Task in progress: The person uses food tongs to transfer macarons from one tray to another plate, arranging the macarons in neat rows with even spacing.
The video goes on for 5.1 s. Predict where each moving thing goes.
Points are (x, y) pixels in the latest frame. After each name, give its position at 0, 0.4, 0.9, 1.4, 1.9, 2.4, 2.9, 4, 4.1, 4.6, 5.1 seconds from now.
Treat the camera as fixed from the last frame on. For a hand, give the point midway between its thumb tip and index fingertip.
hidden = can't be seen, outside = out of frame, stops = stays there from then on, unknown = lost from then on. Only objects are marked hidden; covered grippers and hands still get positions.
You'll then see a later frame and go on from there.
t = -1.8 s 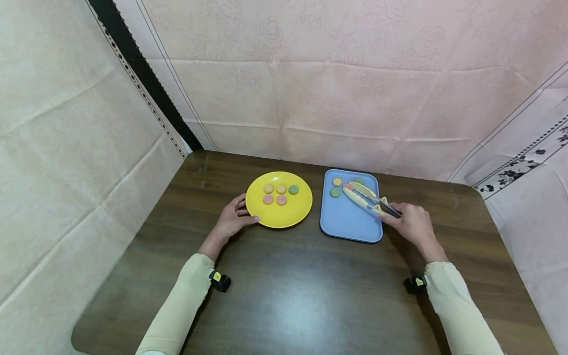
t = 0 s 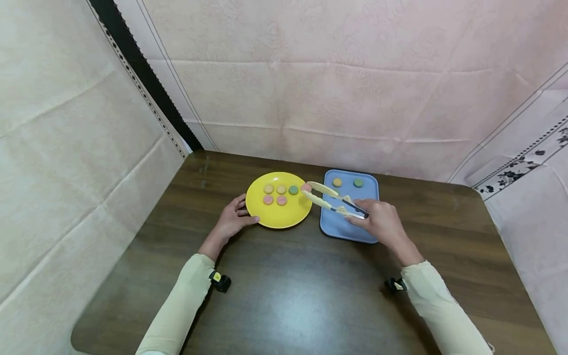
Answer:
cream-tipped food tongs: (335, 201) (325, 205) (322, 207) (322, 207) (342, 197) (362, 202) (364, 205) (363, 205) (363, 205) (345, 202) (313, 210)
pink macaron: (306, 188) (297, 195) (296, 198) stops
green macaron: (335, 193) (335, 193) (335, 193) (335, 193) (335, 193) (335, 193) (335, 193) (336, 192) (336, 191) (316, 188) (283, 199)
right hand: (348, 210) (338, 213) (333, 214) (333, 214) (353, 206) (374, 211) (375, 216) (373, 215) (373, 214) (357, 212) (325, 216)

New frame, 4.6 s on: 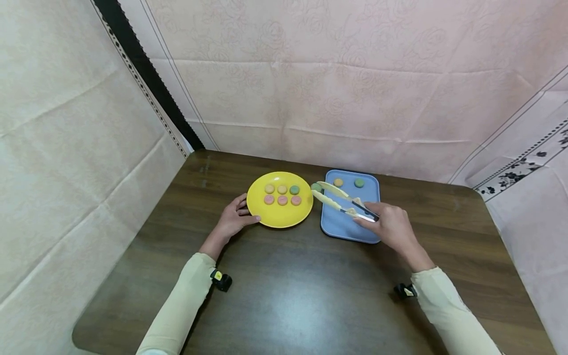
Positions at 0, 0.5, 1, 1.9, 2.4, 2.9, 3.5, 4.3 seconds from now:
cream-tipped food tongs: (346, 202) (314, 210) (299, 213) (313, 209) (349, 196) (366, 189) (364, 193) (364, 193)
green macaron: (317, 187) (284, 199) (270, 205) (268, 210) stops
right hand: (357, 212) (325, 216) (310, 221) (324, 215) (360, 203) (376, 199) stops

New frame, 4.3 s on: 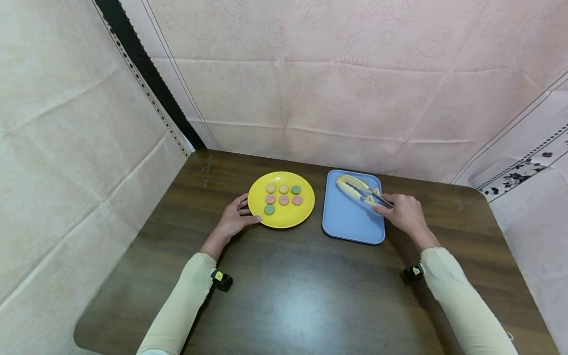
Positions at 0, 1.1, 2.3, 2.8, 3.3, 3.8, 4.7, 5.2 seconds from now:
cream-tipped food tongs: (366, 193) (335, 199) (312, 215) (318, 212) (356, 192) (385, 193) stops
yellow macaron: (343, 180) (307, 188) (283, 209) stops
right hand: (375, 202) (347, 208) (322, 221) (330, 218) (369, 200) (393, 202) (394, 207) (394, 207)

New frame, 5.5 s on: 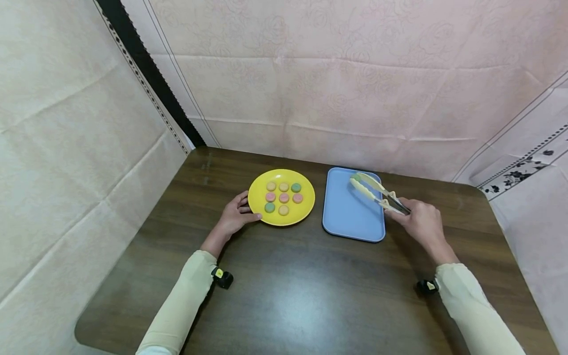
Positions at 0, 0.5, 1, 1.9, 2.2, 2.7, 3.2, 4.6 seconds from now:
cream-tipped food tongs: (381, 194) (359, 196) (337, 206) (325, 215) (326, 214) (337, 210) (377, 196) (437, 212)
green macaron: (356, 177) (331, 181) (307, 194) (298, 207) stops
right hand: (390, 205) (371, 207) (349, 214) (339, 220) (338, 220) (348, 216) (384, 209) (438, 231)

